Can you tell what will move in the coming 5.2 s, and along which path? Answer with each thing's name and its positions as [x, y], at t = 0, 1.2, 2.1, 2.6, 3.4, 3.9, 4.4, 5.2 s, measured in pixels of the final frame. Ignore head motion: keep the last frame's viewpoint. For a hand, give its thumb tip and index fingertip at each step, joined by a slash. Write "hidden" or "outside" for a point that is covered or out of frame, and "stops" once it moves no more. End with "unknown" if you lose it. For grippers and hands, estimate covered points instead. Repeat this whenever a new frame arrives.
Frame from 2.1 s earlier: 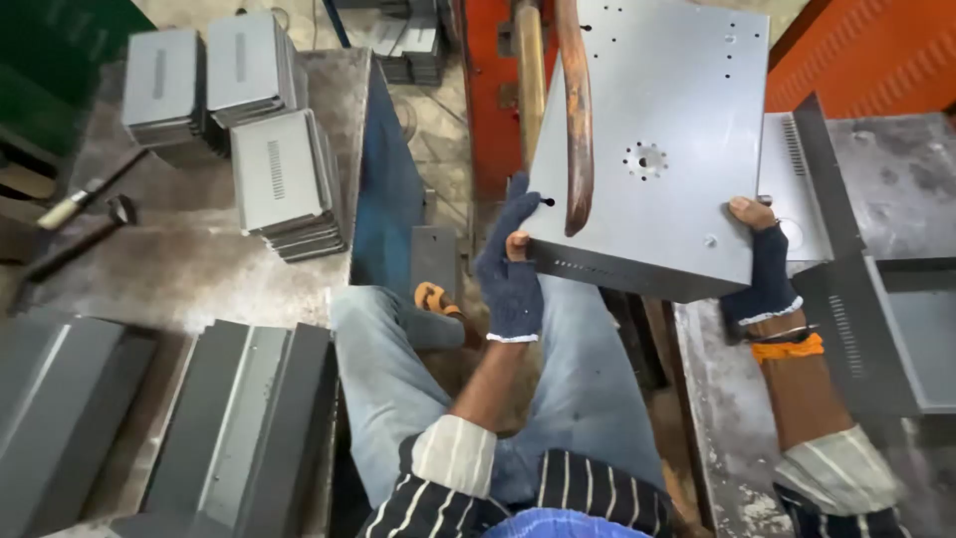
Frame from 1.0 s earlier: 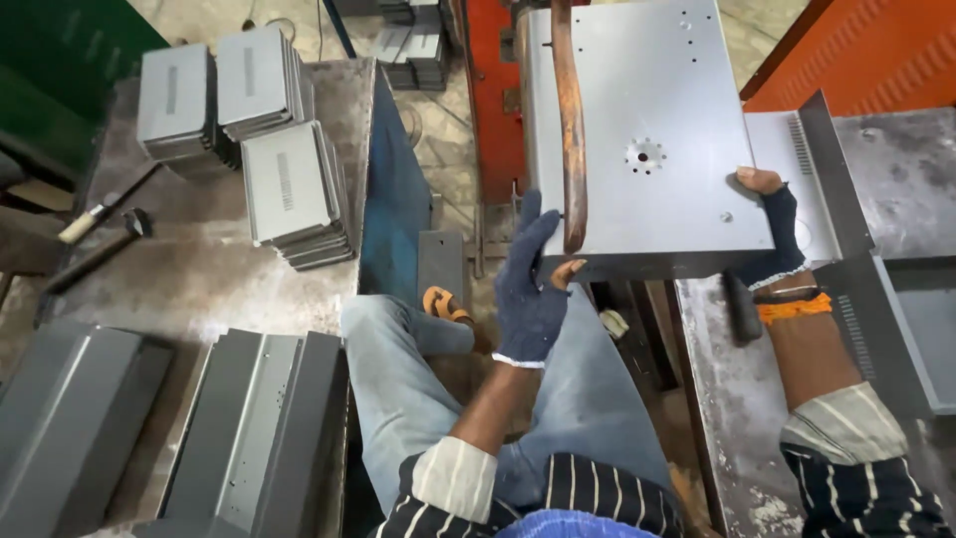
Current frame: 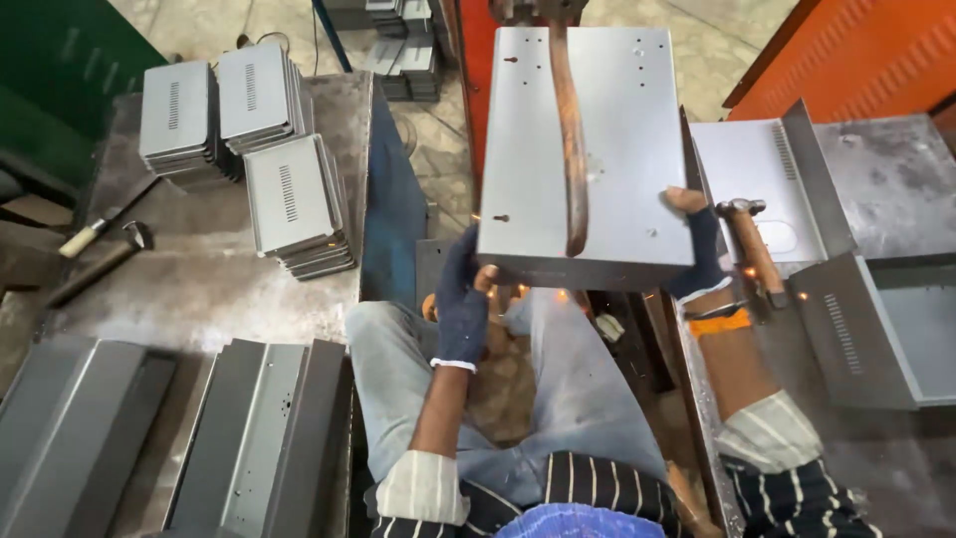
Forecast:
gray sheet-metal enclosure: [586, 157] [532, 156] [590, 209] [577, 228] [571, 241] [572, 249] [568, 232] [620, 274]
ball-peen hammer with wooden handle and black grip: [757, 251] [757, 251] [757, 251] [763, 234] [736, 391] [698, 354] [741, 245] [722, 232]
left hand: [497, 265]/[477, 229] [434, 258]/[428, 271] [525, 295]/[493, 255] [542, 306]/[500, 275] [554, 304]/[507, 280] [551, 305]/[505, 282] [524, 281]/[469, 236] [520, 239]/[500, 178]
right hand: [675, 194]/[638, 188] [617, 202]/[588, 189] [634, 245]/[640, 226] [745, 245]/[756, 260] [662, 336]/[683, 309] [676, 305]/[663, 292] [719, 213]/[720, 219] [595, 214]/[620, 240]

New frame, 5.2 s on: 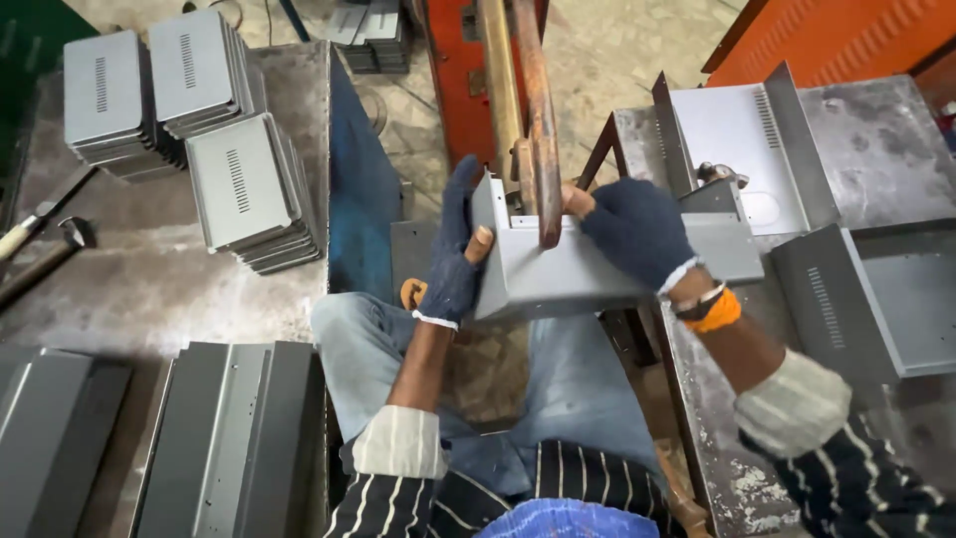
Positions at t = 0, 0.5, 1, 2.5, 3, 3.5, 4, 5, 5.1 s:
gray sheet-metal enclosure: [597, 262] [676, 183] [682, 185] [670, 178] [547, 289] [501, 305] [396, 213] stops
left hand: [491, 228]/[470, 161] [526, 258]/[501, 179] [530, 253]/[508, 180] [471, 192]/[521, 181] [427, 301]/[442, 283] [481, 256]/[453, 290] [477, 173]/[452, 186] stops
right hand: [572, 198]/[598, 225] [582, 157]/[620, 179] [585, 165]/[622, 187] [588, 156]/[621, 177] [648, 232]/[631, 256] [683, 257]/[646, 226] [541, 271]/[552, 181] [548, 261]/[546, 195] [552, 262]/[548, 193]

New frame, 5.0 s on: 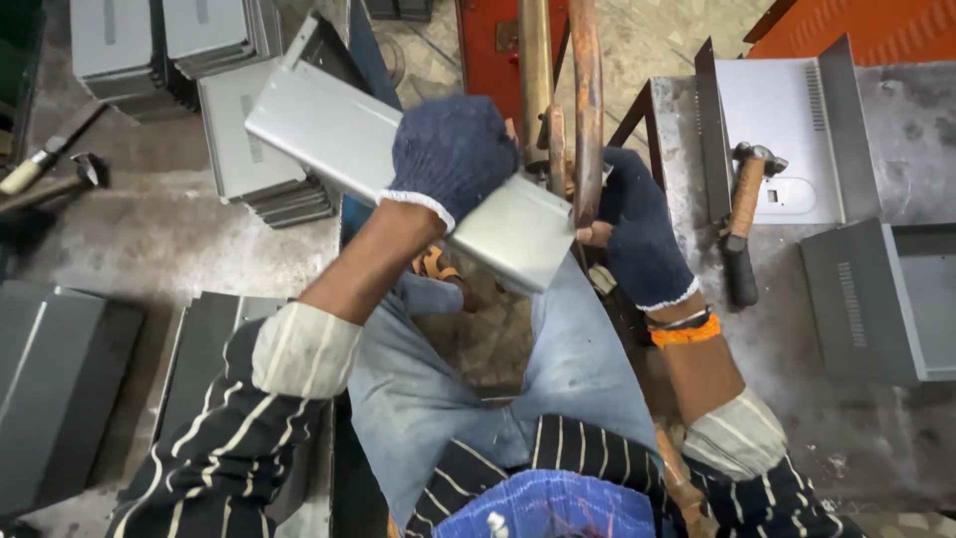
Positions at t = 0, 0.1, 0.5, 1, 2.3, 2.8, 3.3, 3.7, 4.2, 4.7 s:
gray sheet-metal enclosure: [418, 172] [420, 170] [431, 157] [435, 163] outside [901, 285] stops
gray sheet-metal enclosure: [202, 336] [202, 336] [202, 336] [202, 336] [202, 336] [202, 336] [202, 336] [208, 439] outside [938, 128]
left hand: [511, 139]/[489, 147] [511, 132]/[489, 142] [519, 108]/[498, 111] [528, 114]/[506, 118] outside [812, 373]/[766, 361] [421, 302]/[423, 275] [292, 375]/[265, 385] [216, 287]/[132, 266] [799, 306]/[765, 291]
right hand: [581, 234]/[585, 162] [585, 235]/[587, 160] [602, 163]/[592, 116] [612, 156]/[600, 115] outside outside [478, 310]/[474, 302] [387, 362]/[362, 330] [354, 304]/[377, 211] [724, 299]/[740, 264]

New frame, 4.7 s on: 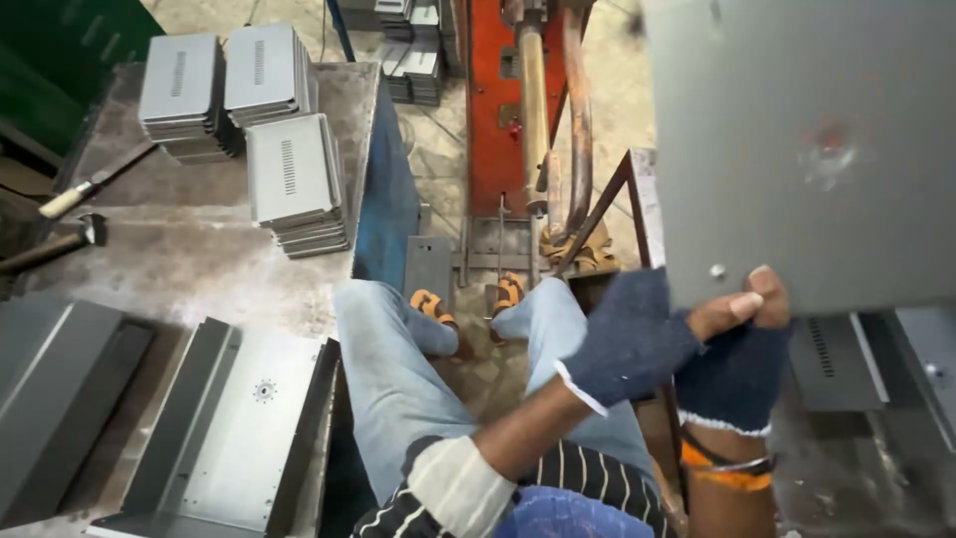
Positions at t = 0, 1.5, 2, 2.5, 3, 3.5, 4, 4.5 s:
gray sheet-metal enclosure: [807, 149] [607, 178] [617, 193] [612, 190] [610, 187] [636, 131] [632, 125] [631, 120]
small gray vented end panel: [290, 166] [360, 244] [435, 283] [488, 281] [491, 260] [506, 185] [513, 173] [514, 168]
left hand: [746, 300]/[723, 296] [390, 279]/[395, 272] [448, 284]/[471, 289] [460, 259]/[499, 271] [481, 266]/[496, 253] [563, 281]/[499, 195] [562, 264]/[500, 178] [561, 263]/[502, 181]
right hand: [694, 314]/[707, 289] [591, 280]/[587, 268] [596, 293]/[597, 279] [598, 288]/[597, 275] [598, 286]/[593, 273] [608, 220]/[599, 208] [607, 202]/[599, 187] [606, 202]/[594, 185]

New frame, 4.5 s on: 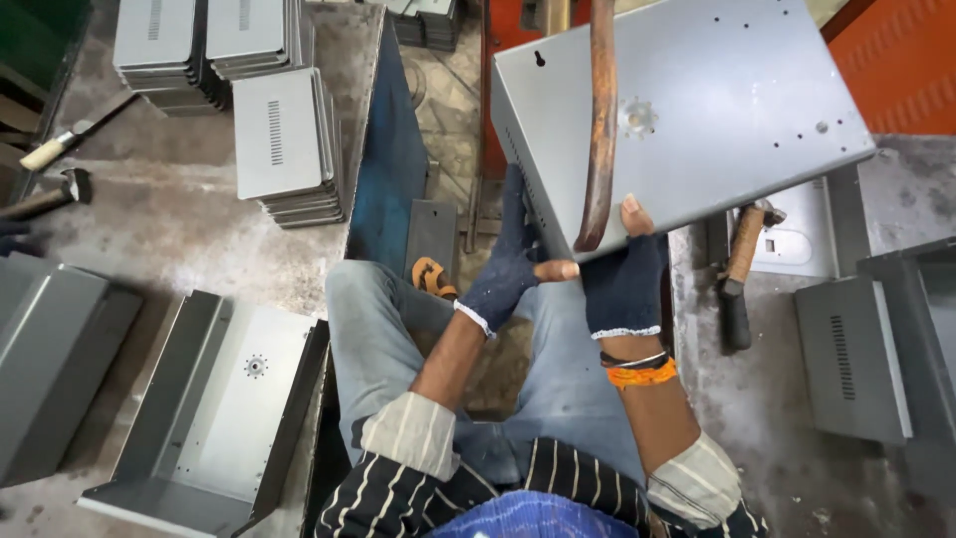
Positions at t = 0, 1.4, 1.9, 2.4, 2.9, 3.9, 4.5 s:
gray sheet-metal enclosure: [675, 123] [675, 167] [674, 160] [672, 155] [683, 144] [627, 142] [593, 130]
small gray vented end panel: [526, 164] [625, 290] [627, 282] [637, 282] [663, 281] [595, 274] [559, 254]
left hand: [575, 273]/[512, 169] [526, 227]/[551, 190] [526, 222]/[546, 193] [527, 229]/[548, 198] [588, 268]/[569, 214] [500, 237]/[492, 197] [459, 232]/[447, 207]
right hand: [633, 210]/[618, 183] [755, 232]/[720, 199] [758, 226]/[724, 188] [758, 221]/[735, 190] [777, 206]/[735, 184] [718, 213]/[701, 190] [683, 192]/[639, 171]

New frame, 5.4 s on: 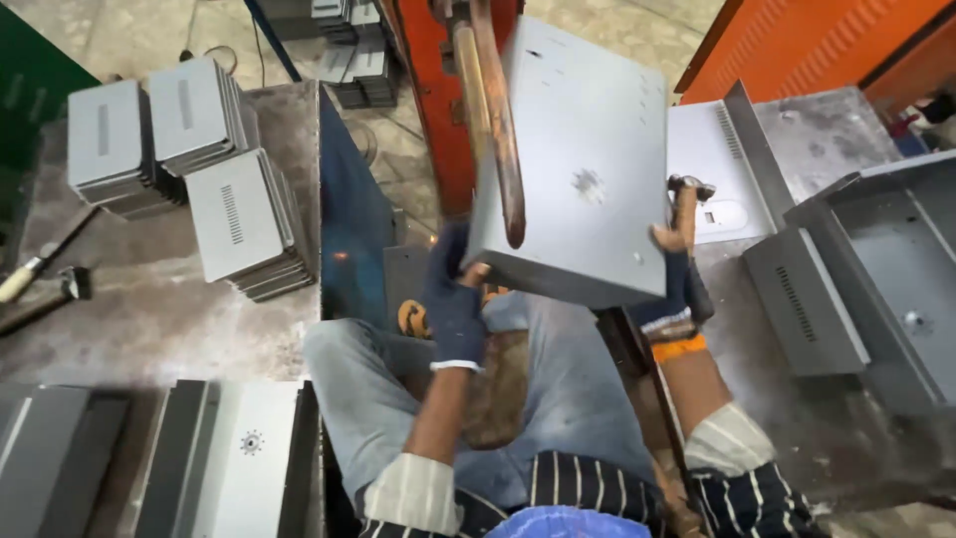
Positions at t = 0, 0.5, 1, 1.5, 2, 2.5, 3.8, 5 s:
gray sheet-metal enclosure: [575, 172] [565, 261] [641, 189] [646, 195] [644, 190] [635, 177] [543, 327] [388, 230]
small gray vented end panel: [560, 284] [484, 263] [510, 260] [508, 264] [511, 265] [504, 241] [543, 327] [277, 149]
left hand: [489, 260]/[462, 232] [495, 215]/[467, 188] [524, 273]/[501, 202] [515, 268]/[497, 205] [522, 274]/[502, 218] [514, 239]/[493, 186] [413, 305]/[434, 316] [476, 208]/[454, 214]
right hand: [610, 243]/[600, 226] [544, 201]/[551, 206] [562, 179]/[596, 200] [559, 183]/[593, 203] [558, 190]/[590, 210] [561, 175]/[585, 179] [631, 270]/[626, 302] [526, 279]/[538, 209]

